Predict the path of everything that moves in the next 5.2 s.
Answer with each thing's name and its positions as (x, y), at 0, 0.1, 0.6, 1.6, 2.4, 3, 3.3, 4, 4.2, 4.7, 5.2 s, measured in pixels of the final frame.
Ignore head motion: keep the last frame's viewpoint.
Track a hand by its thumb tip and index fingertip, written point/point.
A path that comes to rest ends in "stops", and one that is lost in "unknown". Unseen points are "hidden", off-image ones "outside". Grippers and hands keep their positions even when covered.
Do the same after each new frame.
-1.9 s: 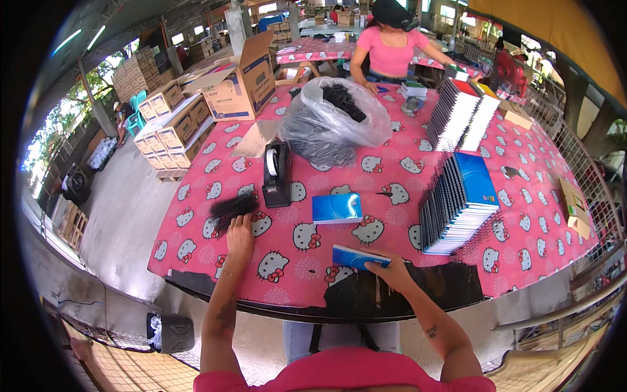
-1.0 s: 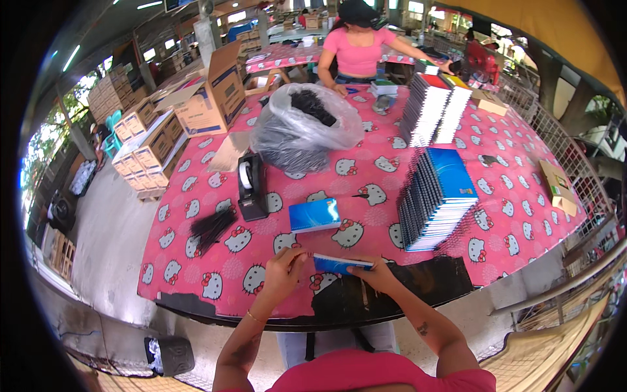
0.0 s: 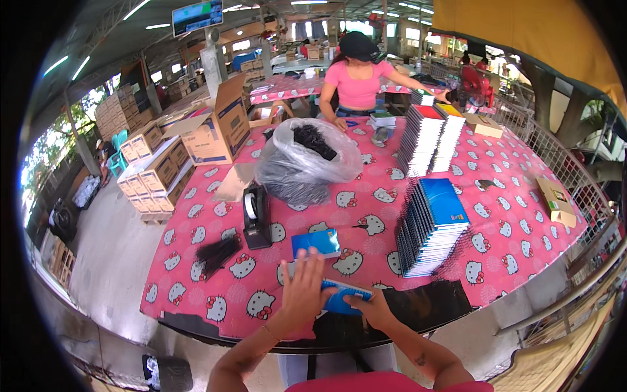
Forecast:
blue notebook: (344, 298) (349, 293) (346, 292) (354, 294) (351, 289) (355, 297) (408, 244) (444, 198) stops
blue notebook: (315, 242) (315, 242) (315, 242) (315, 242) (315, 242) (315, 242) (315, 242) (319, 244) (315, 243) (344, 289) (343, 288)
black spiral binding coil: (333, 282) (341, 277) (340, 277) hidden hidden hidden hidden (426, 200) stops
left hand: (338, 296)/(321, 266) (342, 313)/(330, 282) (351, 318)/(337, 283) (353, 303)/(350, 277) (355, 295)/(355, 278) (352, 295)/(352, 286) (403, 235)/(410, 214) (326, 241)/(326, 231) (316, 262)/(319, 251) (247, 266)/(244, 260) (235, 263)/(231, 260)
right hand: (349, 297)/(345, 288) (350, 295)/(346, 286) (347, 300)/(343, 291) (348, 300)/(343, 287) (349, 298)/(346, 285) (365, 289)/(369, 283) (407, 258)/(422, 224) (446, 260)/(450, 237) (365, 287)/(365, 268) (352, 290)/(352, 281) (350, 292)/(353, 281)

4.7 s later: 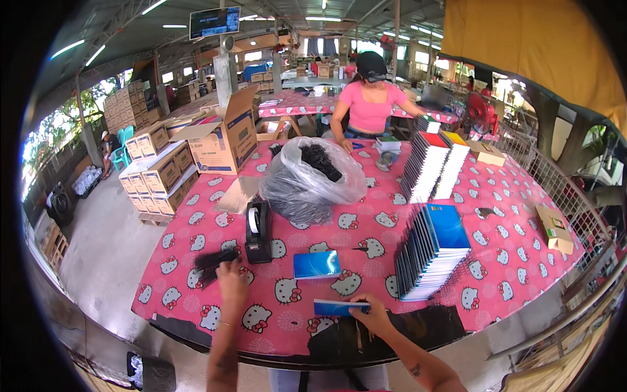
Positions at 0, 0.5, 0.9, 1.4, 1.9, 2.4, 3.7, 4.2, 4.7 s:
blue notebook: (341, 309) (339, 308) (354, 305) (351, 306) (294, 298) (288, 293) (271, 295) stops
left hand: (245, 278)/(243, 272) (234, 274)/(230, 270) (245, 284)/(242, 277) (251, 297)/(249, 287) (255, 281)/(257, 276) (261, 278)/(263, 274) (253, 277)/(256, 271) (250, 277)/(256, 272) (249, 275)/(253, 266)
right hand: (349, 310)/(350, 301) (347, 312)/(351, 301) (363, 313)/(370, 304) (360, 313)/(366, 309) (303, 307)/(303, 297) (300, 304)/(301, 294) (287, 309)/(289, 297) (284, 309)/(282, 295) (285, 307)/(286, 297)

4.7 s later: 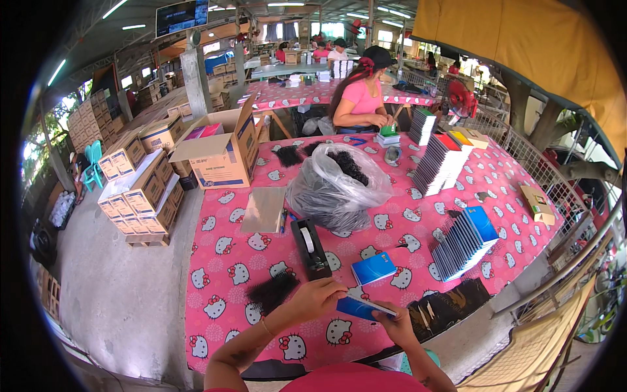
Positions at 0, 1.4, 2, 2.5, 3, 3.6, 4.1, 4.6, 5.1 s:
blue notebook: (364, 309) (370, 311) (373, 308) (367, 313) (368, 301) (362, 300) (381, 299) (377, 308) (373, 312)
black spiral binding coil: (341, 292) (357, 288) (368, 294) (365, 302) (367, 292) (365, 289) (381, 293) (373, 295) (366, 297)
left hand: (344, 300)/(345, 291) (370, 318)/(360, 282) (368, 305)/(370, 288) (367, 310)/(366, 299) (372, 321)/(368, 287) (379, 327)/(383, 296) (379, 296)/(383, 287) (377, 310)/(381, 298) (375, 314)/(383, 301)
right hand: (374, 314)/(372, 306) (372, 308)/(369, 303) (374, 309)/(371, 300) (370, 315)/(367, 306) (367, 309)/(363, 301) (371, 311)/(368, 301) (371, 300)/(369, 295) (369, 313)/(366, 304) (369, 318)/(368, 307)

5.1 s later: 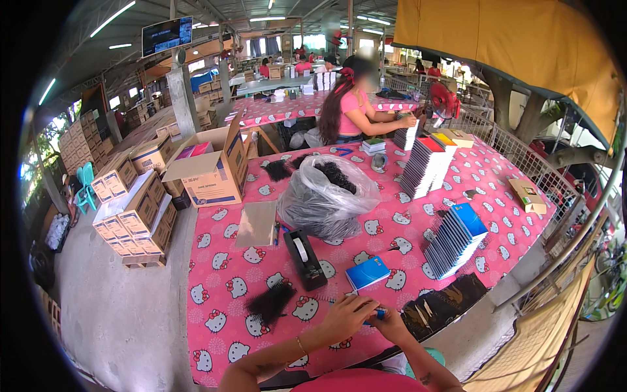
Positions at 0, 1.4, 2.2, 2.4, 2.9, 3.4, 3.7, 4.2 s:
blue notebook: (368, 314) (369, 309) (358, 318) (357, 313) (472, 209) (469, 220) stops
black spiral binding coil: (361, 300) (371, 305) (423, 255) (434, 243) (458, 214) hidden hidden hidden
left hand: (371, 316)/(377, 303) (366, 310)/(371, 300) (360, 316)/(362, 308) (365, 306)/(363, 297) (312, 314)/(313, 308) (296, 326)/(294, 317) (284, 334)/(282, 325) (267, 356)/(263, 348)
right hand: (366, 320)/(364, 310) (382, 305)/(378, 302) (367, 309)/(371, 302) (370, 316)/(376, 300) (478, 210)/(479, 198) (468, 232)/(461, 229) (446, 232)/(441, 220) (274, 359)/(265, 350)

